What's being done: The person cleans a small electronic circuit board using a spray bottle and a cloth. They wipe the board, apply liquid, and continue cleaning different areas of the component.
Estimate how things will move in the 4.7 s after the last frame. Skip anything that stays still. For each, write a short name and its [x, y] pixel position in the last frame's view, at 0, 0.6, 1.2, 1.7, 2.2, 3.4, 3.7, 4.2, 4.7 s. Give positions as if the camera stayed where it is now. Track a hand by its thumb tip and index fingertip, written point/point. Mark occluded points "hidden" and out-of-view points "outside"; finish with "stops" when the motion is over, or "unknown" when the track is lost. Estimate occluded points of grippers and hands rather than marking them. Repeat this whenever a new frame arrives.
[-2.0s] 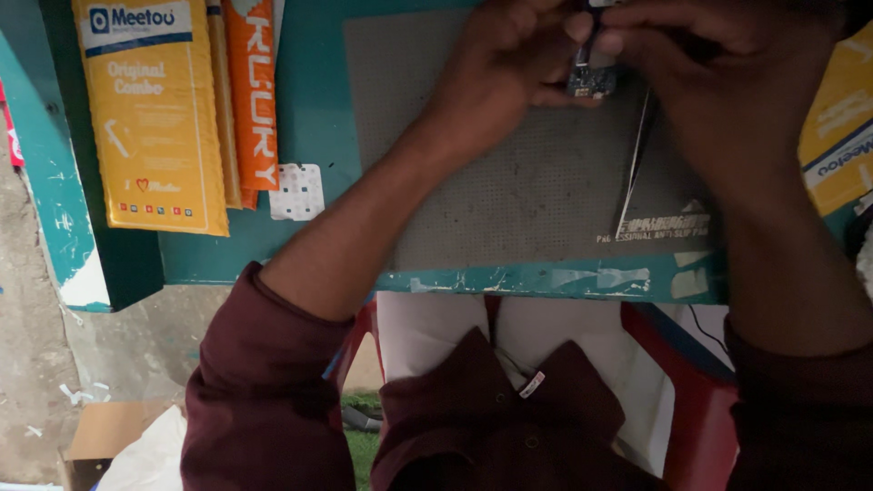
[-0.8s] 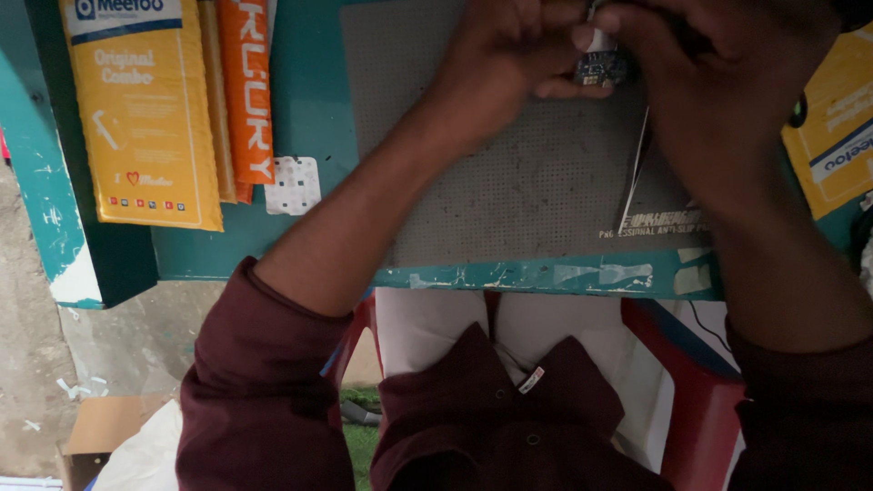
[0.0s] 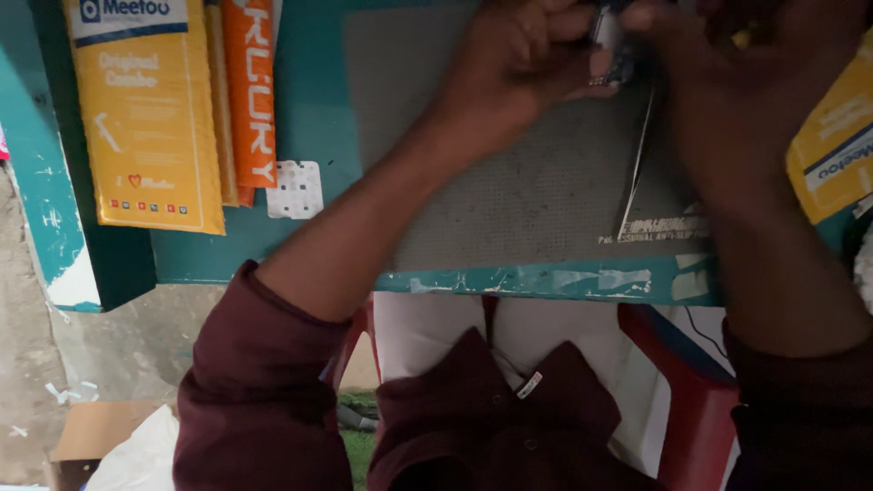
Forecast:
small blue circuit board: [612, 34] [618, 25] [621, 23] [637, 8] [655, 6] [620, 6] [638, 4] outside [650, 18]
left hand: [606, 60]/[626, 8] [596, 36]/outside [596, 53]/[597, 45] [594, 46]/outside [611, 53]/outside [580, 12]/outside outside outside [619, 32]/[616, 14]
right hand: [655, 44]/[678, 32] [650, 26]/[668, 44] [639, 34]/[652, 25] [640, 28]/[658, 19] [634, 30]/[641, 24] [623, 39]/[631, 21] [590, 59]/outside [682, 20]/outside [670, 18]/[686, 7]

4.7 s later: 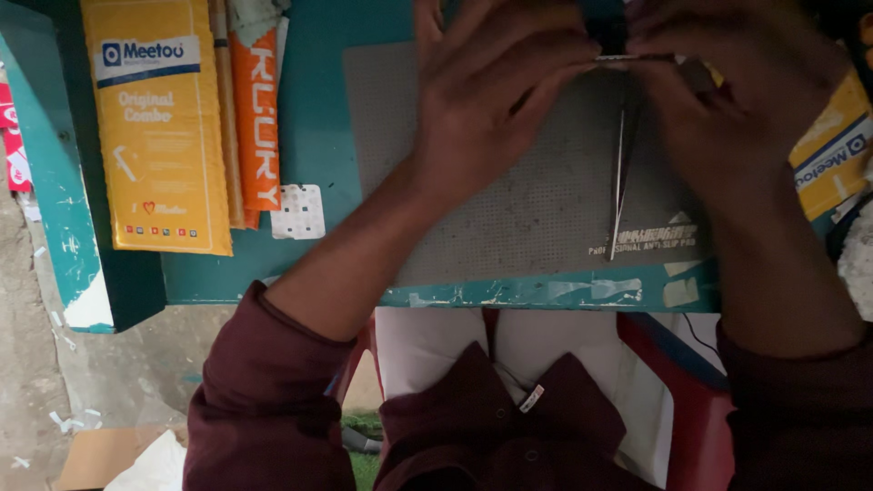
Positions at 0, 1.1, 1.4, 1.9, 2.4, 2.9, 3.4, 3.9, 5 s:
small blue circuit board: [617, 55] [573, 2] [588, 17] [547, 28] [559, 29] [570, 34] [568, 31] [570, 27] [558, 19]
metal tweezers: [621, 172] [621, 172] [621, 172] [621, 172] [768, 13] [699, 100] [655, 112] [609, 129] [604, 119]
metal shield cover with white label: hidden outside outside [544, 3] [559, 4] hidden hidden hidden hidden
left hand: [590, 67]/[585, 53] [544, 24]/[555, 15] [569, 42]/[583, 5] [526, 16]/[555, 3] [531, 28]/outside [545, 32]/[575, 6] [551, 37]/outside [543, 22]/outside [535, 24]/[558, 7]
right hand: [636, 54]/[648, 45] [572, 111]/[602, 53] [605, 50]/[626, 5] [668, 124]/[620, 129] [726, 49]/[715, 50] [620, 83]/[638, 44] [601, 83]/[625, 48] [595, 86]/[604, 74] [570, 88]/[583, 41]

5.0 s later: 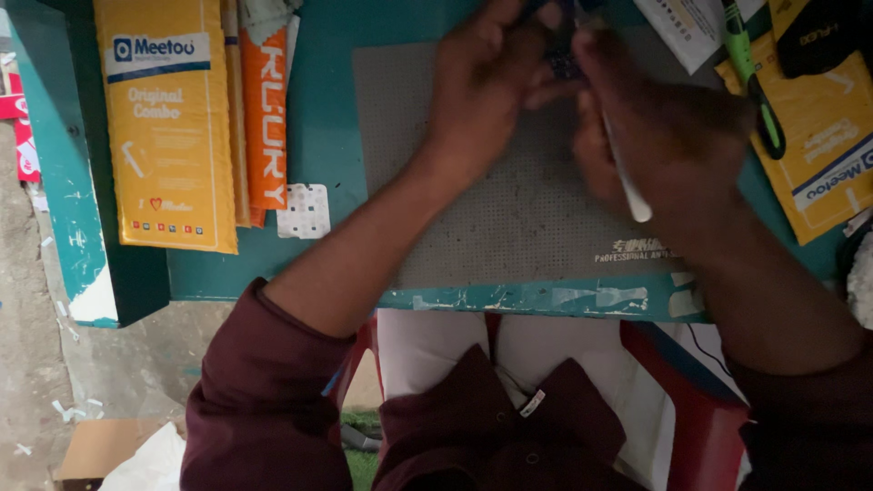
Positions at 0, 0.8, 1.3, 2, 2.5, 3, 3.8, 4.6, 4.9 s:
small blue circuit board: [563, 25] [560, 9] [572, 20] [574, 20] [574, 28] [575, 28] [576, 26] [562, 28] [540, 37]
metal tweezers: [608, 123] [635, 119] [667, 112] [677, 119] [648, 124] [641, 120] [583, 135] [776, 76] [781, 58]
left hand: [540, 29]/[564, 12] [530, 19]/outside [537, 19]/[562, 2] [536, 22]/[563, 6] [554, 32]/[582, 1] [544, 49]/[563, 7] [563, 62]/[571, 31] [527, 23]/[558, 17] [518, 10]/[561, 15]
right hand: [575, 93]/[587, 46] [605, 105]/[610, 50] [624, 74]/[632, 35] [621, 80]/[625, 28] [609, 93]/[608, 50] [627, 91]/[624, 36] [579, 110]/[582, 62] [703, 61]/[721, 17] [746, 78]/[760, 49]

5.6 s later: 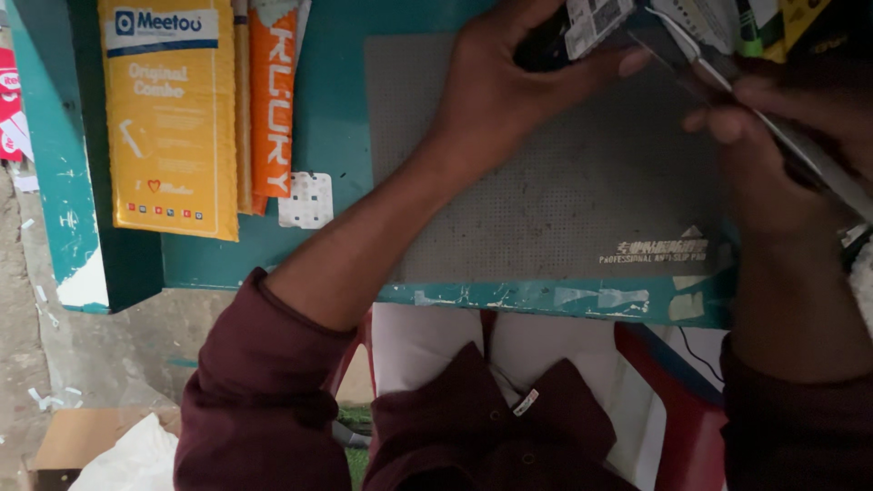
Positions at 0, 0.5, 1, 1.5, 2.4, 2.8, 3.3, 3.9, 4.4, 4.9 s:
small blue circuit board: [600, 19] [595, 30] [587, 32] [585, 35] [583, 44] [578, 32] [569, 31] [565, 40] [568, 45] [590, 43]
metal tweezers: [764, 116] [752, 129] [748, 131] [749, 133] [738, 159] [748, 123] [751, 134] [737, 132] [727, 148] [771, 113]
metal shield cover with white label: [597, 22] [595, 32] [590, 34] [588, 36] [584, 44] [580, 33] [574, 31] [570, 40] [573, 44] [591, 43]
left hand: [625, 71]/[614, 18] [619, 77]/[609, 21] [616, 75]/[602, 25] [616, 72]/[601, 22] [591, 65]/[573, 24] [596, 68]/[585, 25] [599, 51]/[588, 13] [592, 64]/[578, 28] [585, 63]/[567, 28] [582, 69]/[567, 23]
right hand: [714, 131]/[740, 97] [686, 130]/[720, 102] [691, 131]/[715, 105] [686, 138]/[711, 109] [718, 118]/[712, 157] [695, 113]/[706, 80] [686, 133]/[712, 87] [671, 115]/[677, 89] [684, 134]/[687, 103] [707, 132]/[706, 99]

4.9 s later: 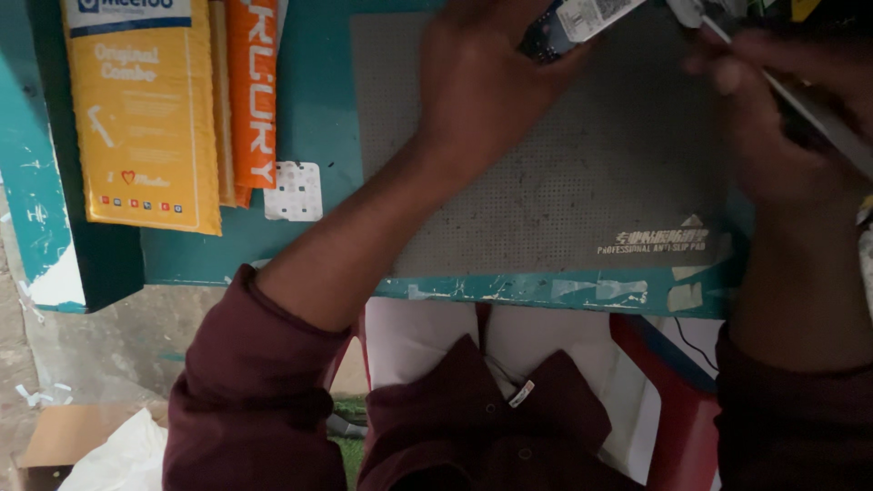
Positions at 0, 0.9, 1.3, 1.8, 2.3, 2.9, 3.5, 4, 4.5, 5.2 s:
small blue circuit board: [593, 14] [625, 44] [624, 53] [628, 48] [636, 55] [603, 0] outside [604, 32] [593, 37] outside
metal tweezers: [784, 89] [773, 97] [772, 92] [779, 70] [770, 62] [766, 91] [669, 153] [674, 99] stops
metal shield cover with white label: [595, 14] [598, 43] [595, 51] [600, 48] [564, 61] [542, 17] hidden hidden hidden [490, 111]
left hand: [584, 42]/outside [570, 75]/[587, 2] [573, 84]/[589, 6] [598, 110]/[604, 3] [601, 135]/[622, 10] [595, 39]/outside [590, 20]/outside [602, 35]/outside [595, 33]/outside outside
right hand: [716, 111]/[715, 74] [718, 99]/[703, 119] [736, 84]/[732, 87] [731, 91]/[721, 88] [719, 89]/[721, 89] [705, 90]/[713, 114] [629, 137]/[687, 157] [622, 91]/[640, 72] [608, 108]/[618, 92] [685, 3]/[680, 12]

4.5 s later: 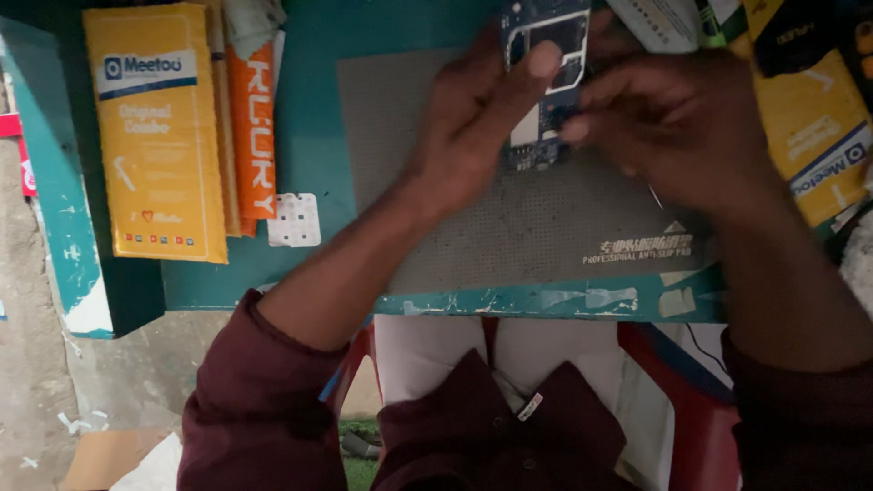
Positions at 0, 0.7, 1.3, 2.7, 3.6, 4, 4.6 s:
small blue circuit board: [546, 71] [431, 4] [546, 122] outside [567, 67] stops
clear spray bottle with white nozzle: hidden hidden [727, 58] [662, 164] [677, 115] [669, 106] [671, 105]
left hand: [533, 71]/[568, 34] outside [509, 123]/[538, 117] outside [528, 9]/[588, 64] [537, 17]/[598, 68] [536, 14]/[598, 70]
right hand: [572, 130]/[581, 116] [622, 37]/[621, 44] [729, 154]/outside [596, 180]/outside [658, 146]/[631, 45] [644, 144]/[629, 26] [646, 134]/[638, 24]

